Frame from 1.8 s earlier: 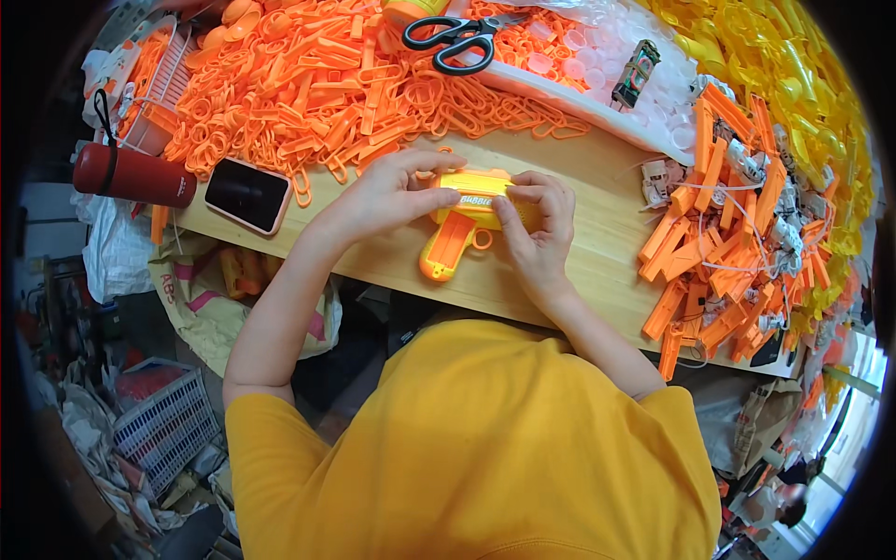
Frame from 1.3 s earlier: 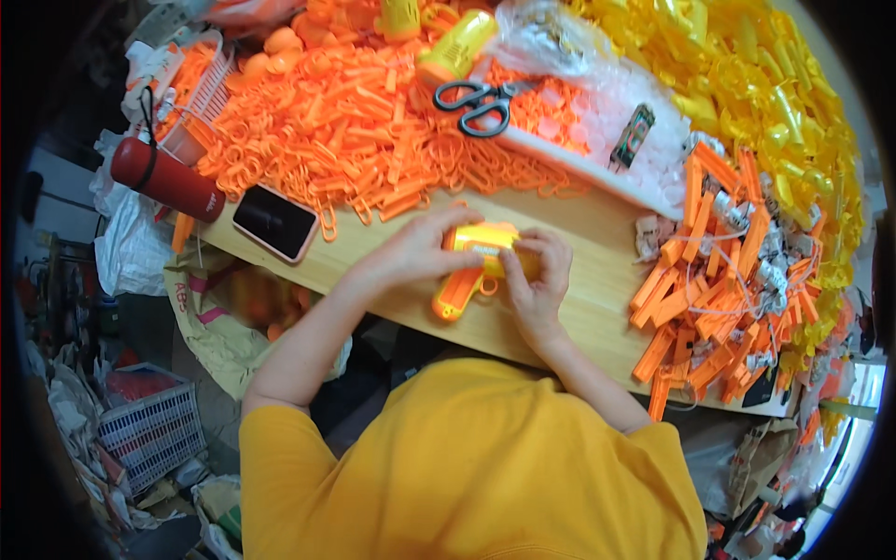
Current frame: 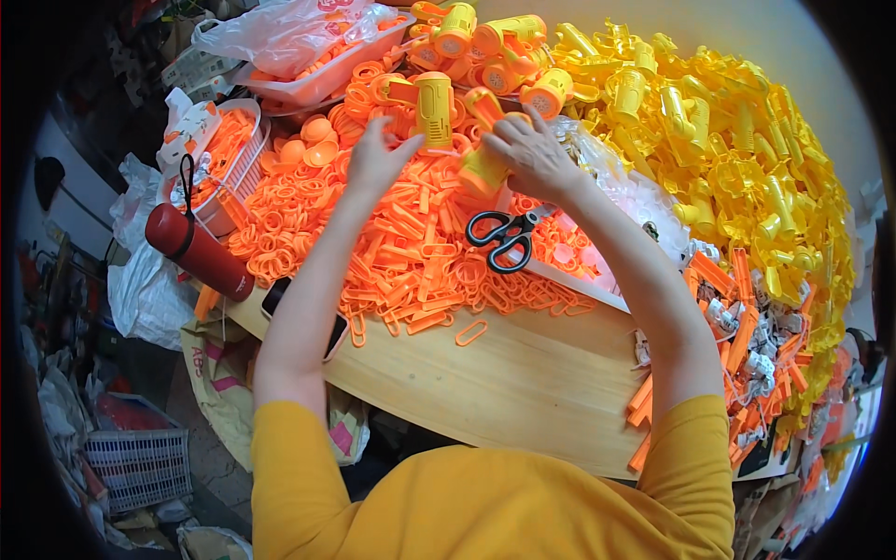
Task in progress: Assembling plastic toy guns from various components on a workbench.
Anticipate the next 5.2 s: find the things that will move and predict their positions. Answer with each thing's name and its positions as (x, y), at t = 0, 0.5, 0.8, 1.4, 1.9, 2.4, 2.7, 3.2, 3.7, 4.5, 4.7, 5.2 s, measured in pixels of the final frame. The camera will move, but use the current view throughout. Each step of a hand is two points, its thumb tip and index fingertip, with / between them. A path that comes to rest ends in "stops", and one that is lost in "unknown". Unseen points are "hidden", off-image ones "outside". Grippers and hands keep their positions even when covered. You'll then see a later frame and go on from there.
yellow and orange toy gun: (431, 109) (409, 96) (372, 108) (471, 345) (504, 394) stops
yellow and orange toy gun: (493, 157) (617, 189) (627, 242) (588, 389) (584, 383) (597, 387) stops
orange oval label frame: (472, 333) (472, 333) (472, 333) (474, 328) (476, 324) (476, 321) (459, 297) (462, 290) (487, 293) (511, 341) (511, 345) (513, 357)
yellow Bubble label: hidden hidden hidden hidden hidden hidden (569, 156) (597, 175) (533, 264) (509, 338) (511, 343) (512, 354)
left hand: (420, 139)/(386, 122) (437, 115)/(395, 111) (360, 102)/(386, 96) (453, 349)/(469, 313) (476, 330)/(469, 315) (465, 322)/(463, 315) (446, 300)/(445, 296) (443, 293)/(449, 285) (459, 293)/(464, 278) (486, 333)/(494, 320) (488, 338)/(496, 324) (506, 356)/(513, 346)
right hand: (513, 171)/(487, 138) (645, 176)/(619, 148) (636, 226)/(611, 209) (583, 397)/(588, 355) (589, 382)/(581, 339) (577, 167)/(588, 160) (567, 165)/(568, 160) (601, 153)/(596, 155) (557, 263)/(554, 252) (535, 341)/(525, 321) (537, 342)/(531, 325) (522, 373)/(542, 371)

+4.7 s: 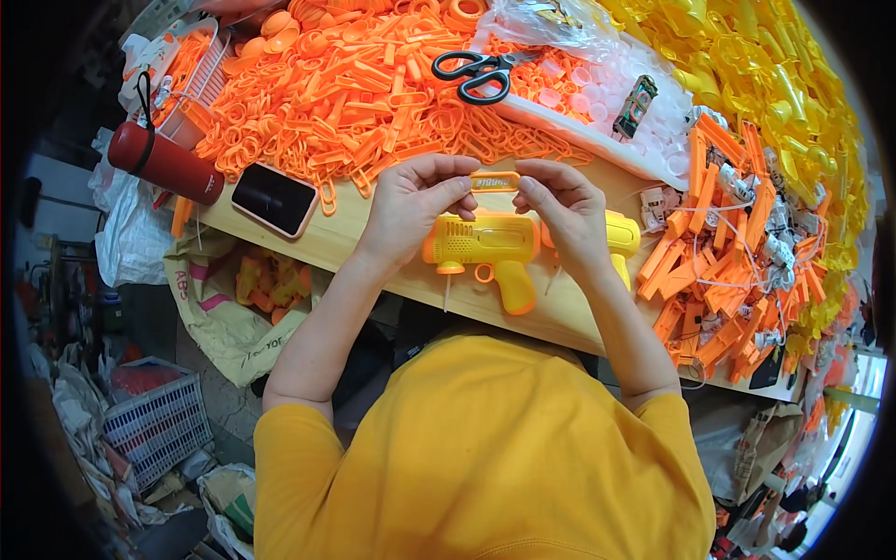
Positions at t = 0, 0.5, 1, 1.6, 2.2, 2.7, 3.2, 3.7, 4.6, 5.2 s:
yellow and orange toy gun: (487, 242) (487, 242) (487, 242) (501, 250) (495, 242) (393, 210) stops
yellow and orange toy gun: (612, 235) (612, 235) (612, 235) (612, 235) (612, 235) (578, 229) (556, 219) stops
orange oval label frame: (493, 182) (492, 187) (499, 235) (499, 240) (498, 240) (401, 208) stops
yellow Bubble label: (493, 182) (492, 187) (499, 235) (500, 240) (498, 240) (401, 208) stops
orange oval label frame: hidden hidden hidden hidden hidden hidden (400, 96) (403, 95) (402, 90) (479, 106)
yellow Bubble label: hidden hidden hidden hidden hidden hidden hidden (548, 16) (570, 7) (525, 99)
left hand: (466, 179)/(476, 166) (487, 193)/(495, 185) (493, 243)/(498, 221) (480, 239)/(493, 219) (482, 252)/(489, 207) (403, 114)/(398, 98) (393, 105)/(383, 100) (392, 102)/(388, 99) (387, 100)/(386, 91) (446, 103)/(454, 87)
right hand: (524, 183)/(517, 166) (509, 217)/(529, 204) (544, 226)/(556, 198) (523, 231)/(531, 215) (527, 234)/(528, 218) (557, 225)/(565, 202) (568, 36)/(575, 26) (549, 19)/(567, 30) (570, 7)/(576, 7) (553, 97)/(548, 88)

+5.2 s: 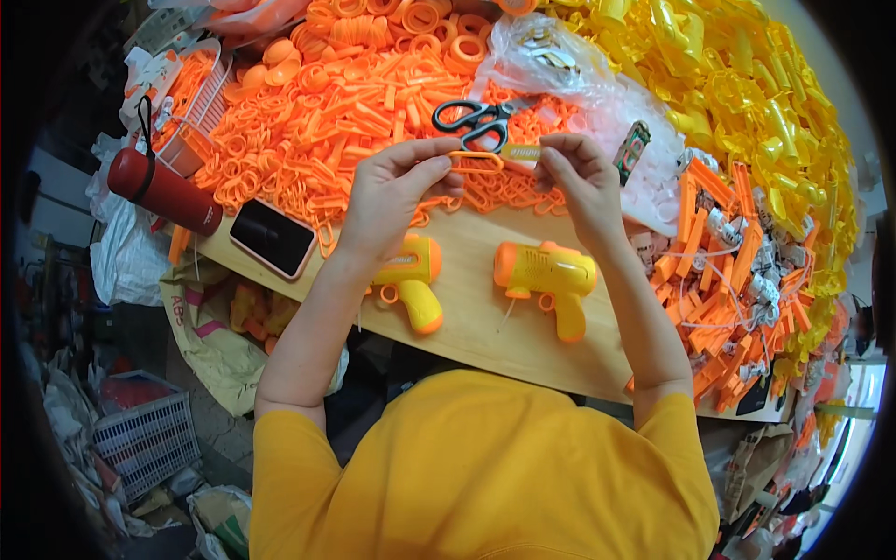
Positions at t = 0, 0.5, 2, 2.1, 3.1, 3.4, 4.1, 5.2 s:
yellow and orange toy gun: (406, 263) (406, 263) (406, 263) (406, 263) (406, 263) (406, 263) (406, 263) (429, 251)
yellow and orange toy gun: (549, 273) (549, 273) (564, 278) (564, 279) (546, 277) (552, 274) (546, 299) (536, 289)
orange oval label frame: (476, 162) (519, 227) (572, 272) (573, 272) (555, 270) hidden hidden hidden
yellow Bubble label: (521, 153) (519, 227) (573, 272) (574, 273) (555, 270) hidden hidden hidden
left hand: (445, 160)/(453, 141) (488, 222)/(496, 207) (562, 279)/(564, 271) (562, 278)/(563, 271) (542, 272)/(559, 240) (535, 283)/(585, 246) (505, 298)/(552, 247) (408, 286)/(430, 245)
right hand: (548, 151)/(543, 141) (545, 235)/(537, 216) (588, 271)/(597, 251) (588, 271)/(596, 251) (576, 269)/(590, 250) (587, 265)/(601, 250) (549, 317)/(542, 241) (563, 58)/(578, 63)

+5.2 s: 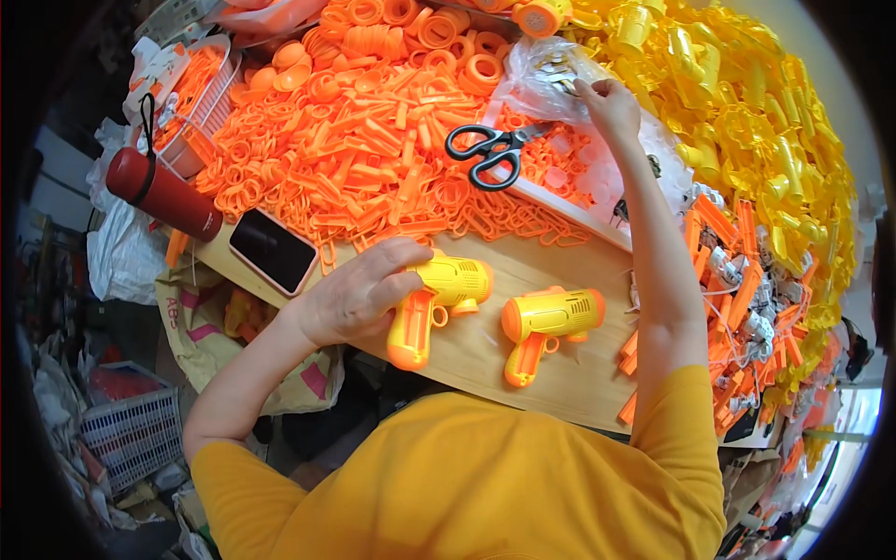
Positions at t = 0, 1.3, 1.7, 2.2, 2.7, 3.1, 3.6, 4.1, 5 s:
yellow and orange toy gun: (437, 284) (453, 297) stops
orange oval label frame: hidden (412, 160) (444, 183) (487, 267) (487, 265) (488, 267) (489, 265) (487, 267) (481, 270)
yellow Bubble label: (571, 87) (521, 232) (511, 247) (490, 267) (490, 265) (489, 267) (489, 265) (487, 267) (481, 270)
left hand: (411, 313)/(437, 277) (395, 163)/(390, 157) (418, 187)/(424, 172) (458, 258)/(470, 244) (458, 259)/(469, 243) (458, 258)/(468, 243) (459, 259)/(468, 244) (456, 261)/(465, 245) (453, 263)/(461, 250)
right hand: (579, 83)/(593, 89) (542, 224)/(543, 208) (536, 243)/(533, 230) (518, 266)/(515, 250) (516, 267)/(511, 251) (516, 267)/(510, 251) (519, 265)/(514, 249) (518, 266)/(510, 253) (510, 268)/(510, 250)

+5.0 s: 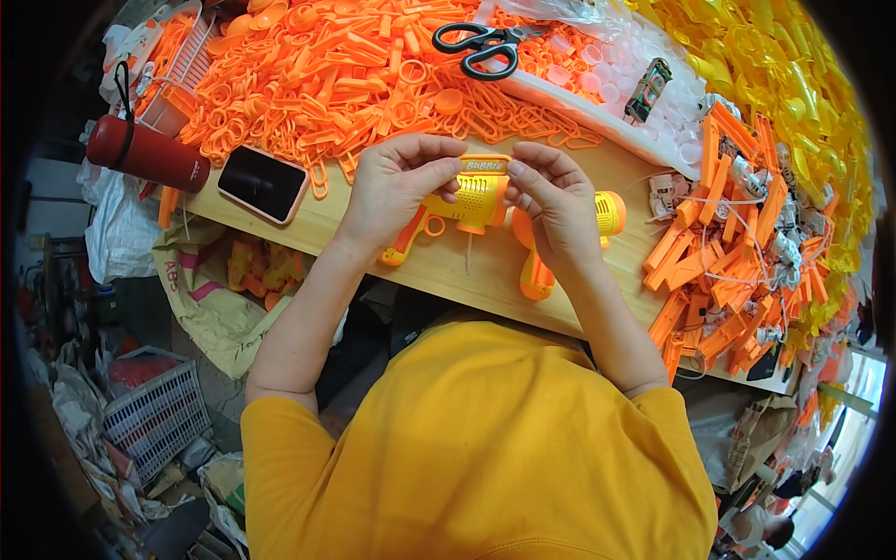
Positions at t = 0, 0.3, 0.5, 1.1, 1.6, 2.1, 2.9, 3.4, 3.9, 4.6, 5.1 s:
yellow and orange toy gun: (459, 200) (459, 200) (459, 200) (437, 203) (430, 198) (404, 186) (423, 189) stops
yellow and orange toy gun: (553, 224) (553, 224) (553, 224) (553, 224) (553, 224) (553, 224) (526, 227) (536, 227) stops
orange oval label frame: (484, 164) (471, 165) (444, 171) (434, 189) (428, 191) (409, 180) (398, 177) stops
yellow Bubble label: (484, 164) (471, 165) (444, 171) (434, 189) (428, 191) (409, 180) (398, 177) stops
orange oval label frame: hidden hidden hidden hidden hidden hidden (444, 69) (410, 58) (397, 72) (469, 84) (509, 144)
yellow Bubble label: hidden hidden hidden hidden hidden hidden hidden hidden outside (511, 72) (511, 144)
left hand: (454, 161)/(462, 148) (450, 180)/(461, 153) (426, 188)/(436, 162) (426, 199)/(436, 182) (412, 190)/(424, 167) (397, 162)/(404, 142) (435, 71)/(429, 62) (387, 67)/(398, 60) (385, 77)/(388, 69) (433, 84)/(443, 69) (476, 135)/(485, 124)
right hand: (518, 163)/(517, 146) (498, 162)/(503, 145) (463, 180)/(472, 149) (460, 188)/(472, 160) (456, 191)/(471, 166) (443, 184)/(456, 153) (526, 244)/(530, 192) (577, 15)/(581, 8) outside/(583, 1) (545, 72)/(538, 66) (542, 150)/(529, 134)

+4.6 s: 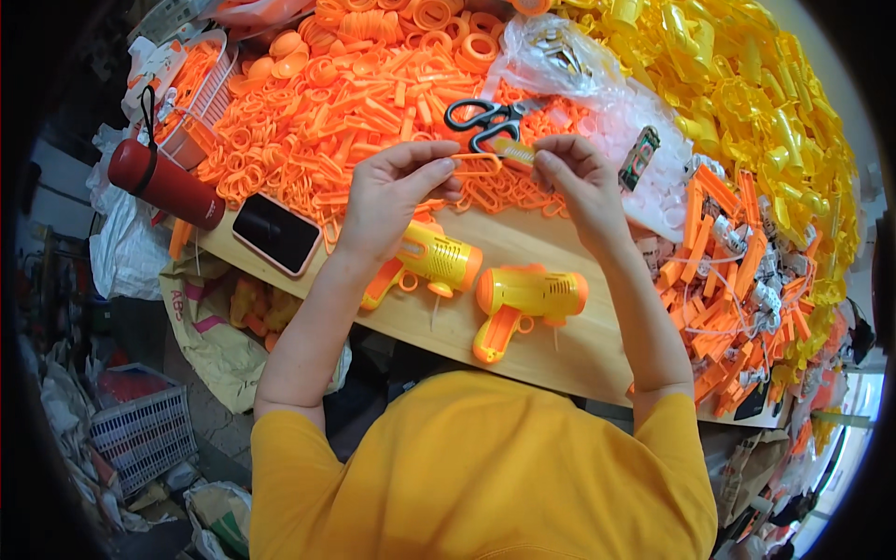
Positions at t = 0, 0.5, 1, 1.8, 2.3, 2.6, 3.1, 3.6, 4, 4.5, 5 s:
yellow and orange toy gun: (427, 255) (427, 255) (427, 255) (427, 255) (427, 255) (427, 255) (427, 255) (432, 258) (403, 258) (280, 281) (211, 307)
yellow and orange toy gun: (529, 294) (529, 294) (529, 294) (540, 294) (556, 308) (563, 311) (562, 310) (558, 311) (522, 269) (407, 273) (221, 303)
orange oval label frame: (476, 164) (508, 220) (518, 233) (534, 294) (556, 306) (561, 310) (560, 311) (565, 307) (547, 257) hidden hidden
yellow Bubble label: (514, 151) (510, 220) (518, 234) (534, 294) (556, 306) (561, 310) (560, 311) (565, 307) (547, 257) hidden hidden
left hand: (445, 163)/(454, 147) (479, 211)/(488, 199) (492, 228)/(499, 215) (522, 299)/(533, 286) (550, 310)/(561, 295) (544, 306)/(549, 285) (540, 307)/(549, 280) (415, 269)/(440, 211) (409, 275)/(417, 231) (304, 292)/(264, 262) (210, 321)/(222, 291)
right hand: (543, 153)/(538, 145) (538, 226)/(526, 211) (547, 241)/(543, 221) (560, 290)/(568, 268) (569, 302)/(579, 293) (580, 307)/(591, 299) (576, 309)/(591, 298) (581, 334)/(577, 285) (530, 305)/(542, 243) (424, 317)/(422, 243) (234, 349)/(227, 287)

